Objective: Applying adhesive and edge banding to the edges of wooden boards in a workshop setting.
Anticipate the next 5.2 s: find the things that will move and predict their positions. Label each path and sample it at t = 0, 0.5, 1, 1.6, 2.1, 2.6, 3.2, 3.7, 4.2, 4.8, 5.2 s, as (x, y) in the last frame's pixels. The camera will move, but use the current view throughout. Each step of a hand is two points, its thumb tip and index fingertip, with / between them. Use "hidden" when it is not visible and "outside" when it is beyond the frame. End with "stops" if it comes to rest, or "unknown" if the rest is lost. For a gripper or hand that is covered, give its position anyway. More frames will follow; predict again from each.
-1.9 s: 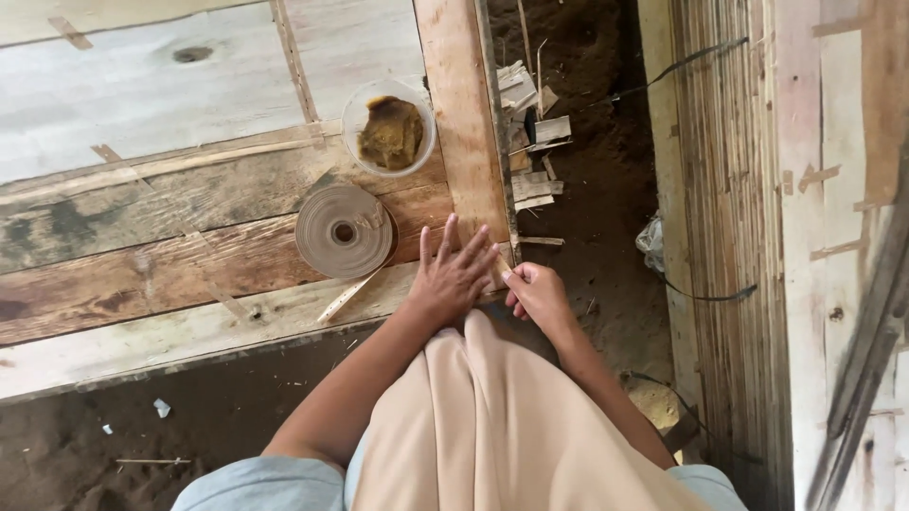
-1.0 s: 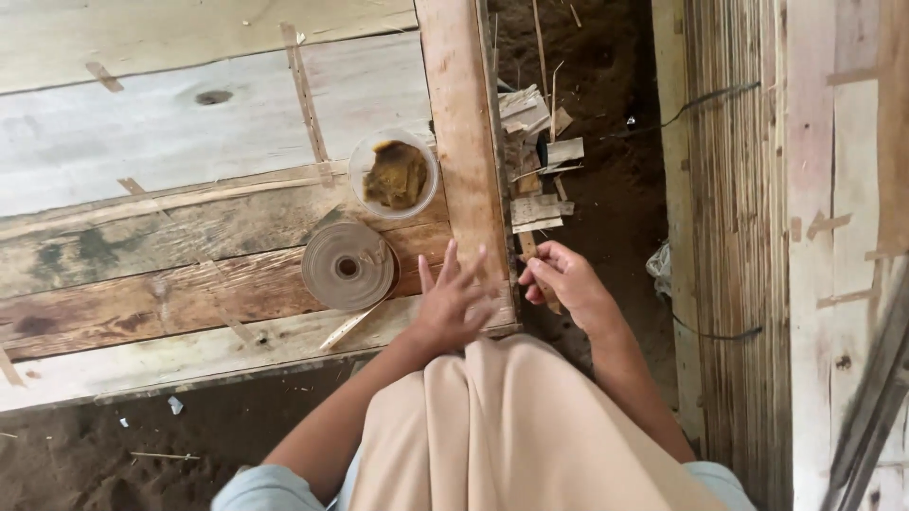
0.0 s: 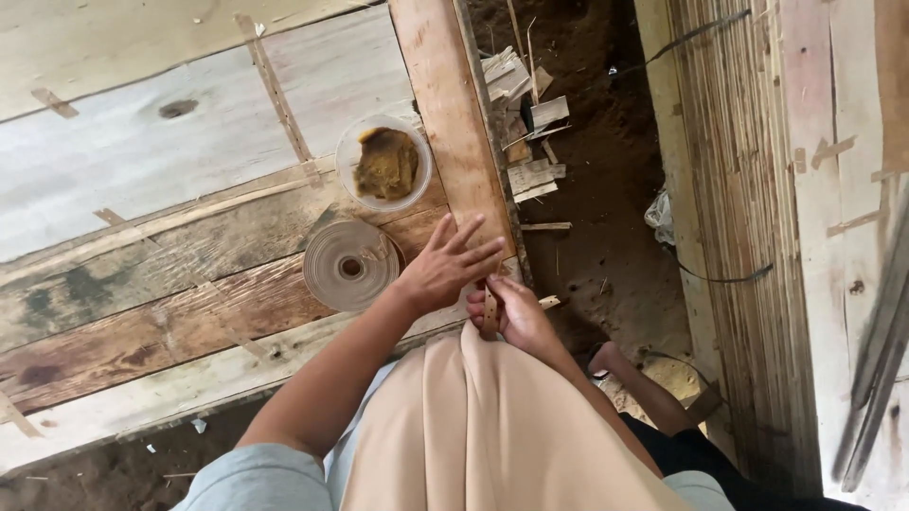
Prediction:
short strip of brown tape: (491, 305) (497, 304) (493, 298) (582, 284) (628, 265) (617, 257) (385, 208) (326, 180) (337, 184) (334, 226) (289, 159)
left hand: (454, 273)/(502, 254) (475, 279)/(513, 262) (477, 287)/(510, 278) (504, 229)/(521, 201) (537, 247)/(524, 207) (547, 253)/(538, 215) (395, 246)/(419, 245) (327, 230)/(356, 233) (337, 225)/(361, 236) (310, 241)/(336, 260) (313, 199)/(346, 193)
right hand: (491, 274)/(483, 281) (498, 281)/(492, 288) (496, 285)/(494, 293) (596, 243)/(587, 240) (633, 237)/(622, 235) (612, 234)/(601, 230) (377, 132)/(368, 124) (331, 121)/(300, 95) (382, 234)/(330, 213) (382, 236)/(339, 204) (334, 111)/(320, 163)

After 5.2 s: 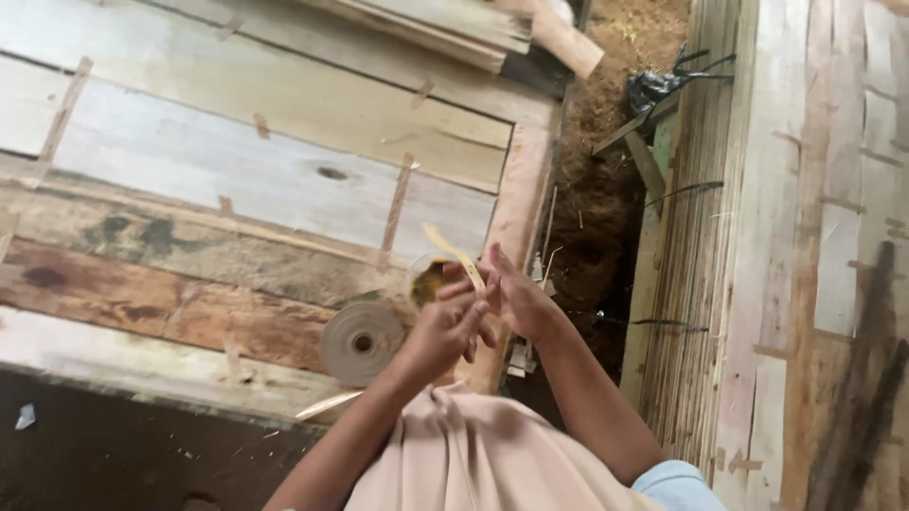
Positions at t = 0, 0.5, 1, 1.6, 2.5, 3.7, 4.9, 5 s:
short strip of brown tape: (459, 258) (580, 205) (556, 170) (549, 163) (551, 154) (554, 135) (576, 134) (575, 137)
left hand: (485, 300)/(502, 307) (576, 268)/(579, 254) (534, 199)/(529, 169) (545, 192)/(544, 154) (538, 168)/(552, 148) (538, 132)/(524, 123) (555, 154)/(540, 126) (554, 153)/(540, 125)
right hand: (499, 245)/(452, 263) (588, 190)/(583, 193) (564, 159)/(561, 164) (543, 165)/(539, 174) (555, 166)/(555, 175) (566, 134)/(563, 140) (546, 149)/(554, 141) (545, 151)/(553, 146)

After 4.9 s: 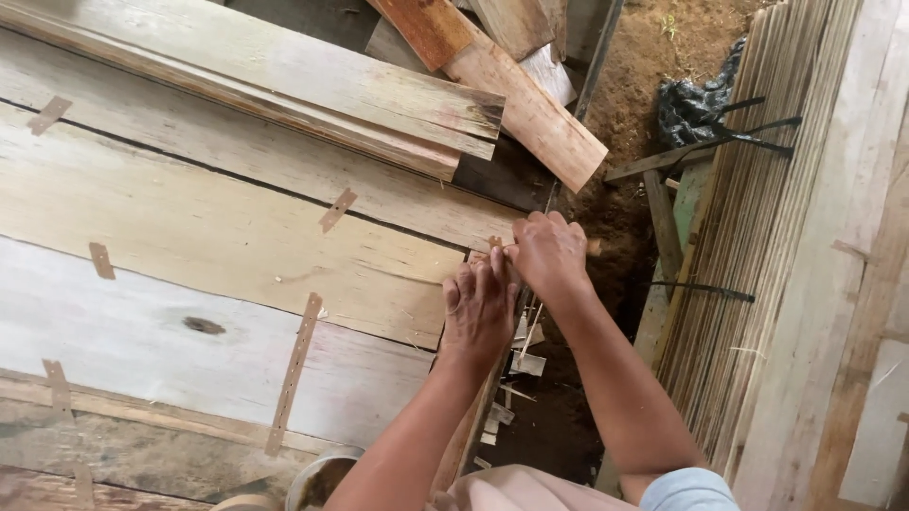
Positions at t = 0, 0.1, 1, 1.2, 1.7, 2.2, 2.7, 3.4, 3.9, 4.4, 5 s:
short strip of brown tape: (547, 250) (547, 250) (614, 258) (625, 275) (610, 290) (558, 349) outside (301, 448) (307, 476) (406, 389) (461, 272)
left hand: (513, 285)/(496, 248) (513, 282)/(497, 245) (525, 273)/(518, 240) (509, 211)/(501, 194) (559, 205)/(553, 166) (564, 341)/(553, 314) outside (289, 457)/(279, 461) outside/(256, 507) (401, 407)/(407, 342) (470, 239)/(468, 233)
right hand: (511, 253)/(524, 242) (511, 252)/(523, 243) (597, 241)/(594, 256) (620, 267)/(617, 273) (613, 288)/(609, 285) (558, 367)/(579, 315) outside/(352, 500) (305, 492)/(299, 439) (317, 479)/(359, 429) (405, 419)/(411, 406) (454, 299)/(447, 306)

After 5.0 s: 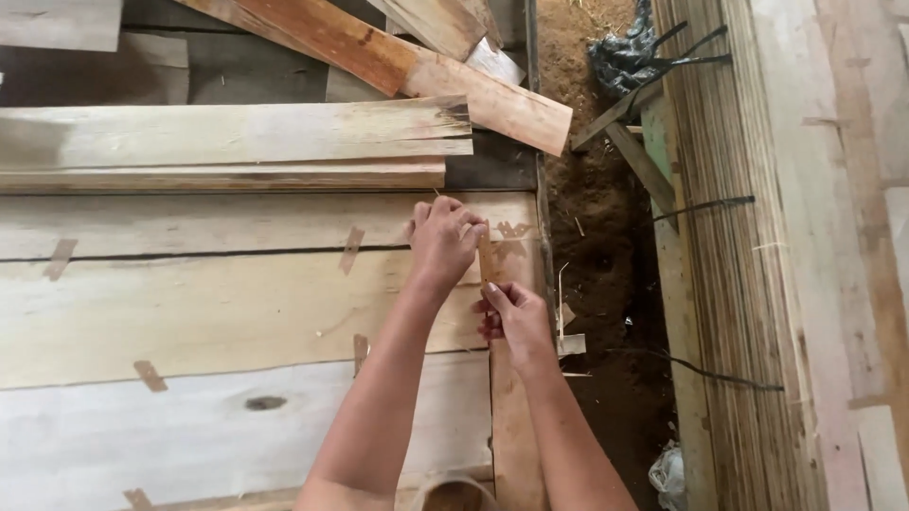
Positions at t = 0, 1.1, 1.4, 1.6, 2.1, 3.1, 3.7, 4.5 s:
short strip of brown tape: (487, 261) (491, 265) (495, 260) (495, 259) (489, 246) (490, 254) (489, 246) (458, 261)
left hand: (482, 230)/(478, 226) (487, 250)/(490, 228) (490, 260)/(489, 228) (492, 266)/(491, 225) (482, 265)/(477, 200) (486, 246)/(490, 221) (475, 243)/(472, 194) (442, 297)/(464, 275)
right hand: (491, 287)/(487, 296) (493, 284)/(488, 298) (490, 283)/(489, 304) (491, 283)/(493, 305) (486, 237)/(544, 179) (482, 259)/(526, 188) (484, 230)/(544, 169) (500, 350)/(532, 299)

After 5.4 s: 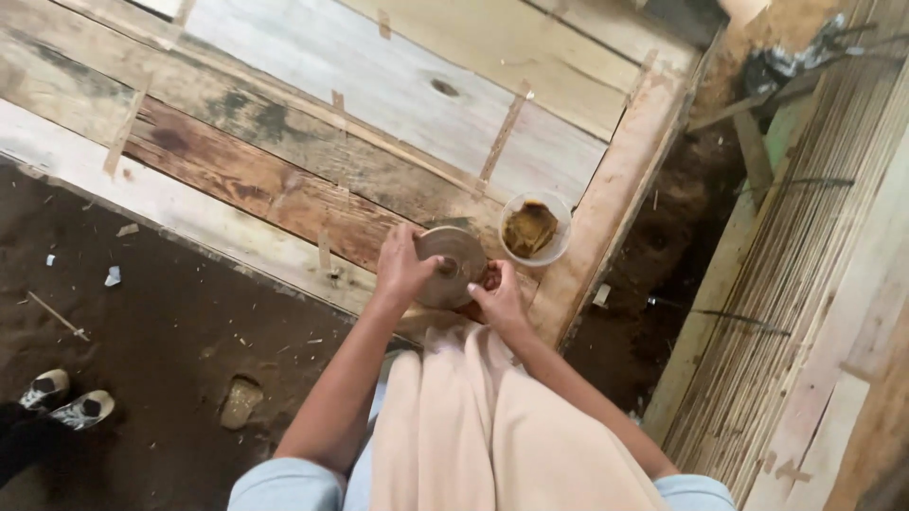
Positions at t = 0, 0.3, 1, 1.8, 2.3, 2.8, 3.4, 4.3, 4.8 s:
roll of brown paper tape: (447, 267) (441, 275) (398, 262) (393, 283) (401, 277) (372, 266) (380, 262) (396, 234) (426, 173)
long strip of brown tape: hidden hidden hidden (482, 300) (505, 292) (509, 300) (517, 299) (538, 284) (457, 233)
left hand: (442, 262)/(418, 241) (435, 276)/(429, 261) (326, 246)/(371, 248) (355, 271)/(382, 283) (373, 254)/(396, 268) (341, 245)/(361, 262) (375, 274)/(370, 291) (397, 198)/(393, 230) (403, 101)/(384, 140)
right hand: (470, 286)/(487, 263) (479, 296)/(492, 265) (518, 282)/(508, 270) (453, 290)/(454, 292) (506, 263)/(490, 250) (501, 294)/(508, 294) (401, 295)/(410, 289) (390, 209)/(397, 226) (514, 167)/(500, 152)

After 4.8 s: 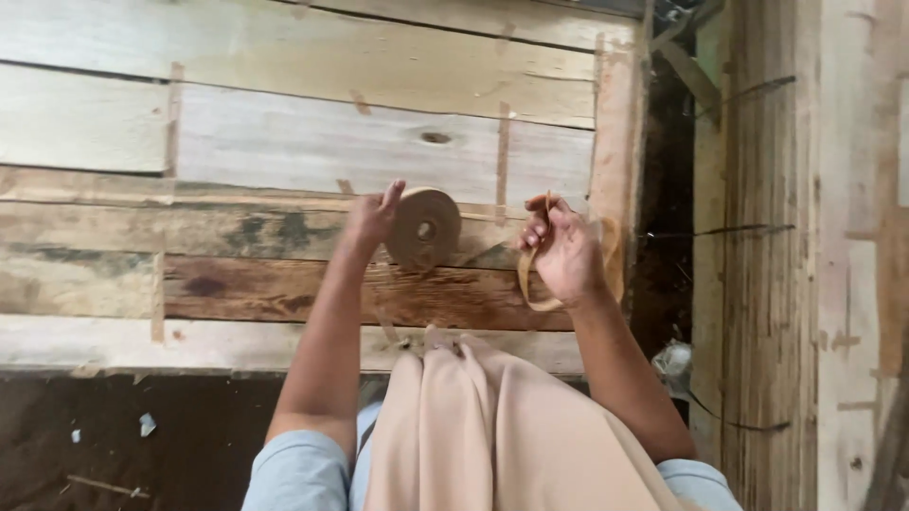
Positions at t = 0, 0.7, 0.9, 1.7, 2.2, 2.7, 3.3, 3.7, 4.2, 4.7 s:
roll of brown paper tape: (422, 229) (400, 232) stops
clear plastic tub with brown sponge: (565, 246) (565, 246) (523, 245) (503, 258) stops
long strip of brown tape: (531, 284) (589, 266) (569, 260) (529, 232) (595, 294) (548, 413) (493, 237) (502, 231) (493, 300) (572, 338)
left hand: (403, 188)/(396, 227) (530, 308)/(525, 329) (519, 298)/(524, 315) (492, 285)/(500, 298) (505, 283)/(523, 309) (534, 299)/(551, 319) (464, 288)/(474, 302) (472, 286)/(481, 295) (499, 320)/(517, 336) (565, 347)/(559, 319)
right hand: (554, 209)/(532, 201) (627, 204)/(629, 201) (605, 202)/(605, 195) (501, 307)/(490, 264) (500, 304)/(490, 261) (557, 258)/(519, 311) (585, 183)/(577, 181) (498, 299)/(473, 265) (498, 297)/(476, 266) (567, 211)/(539, 222)

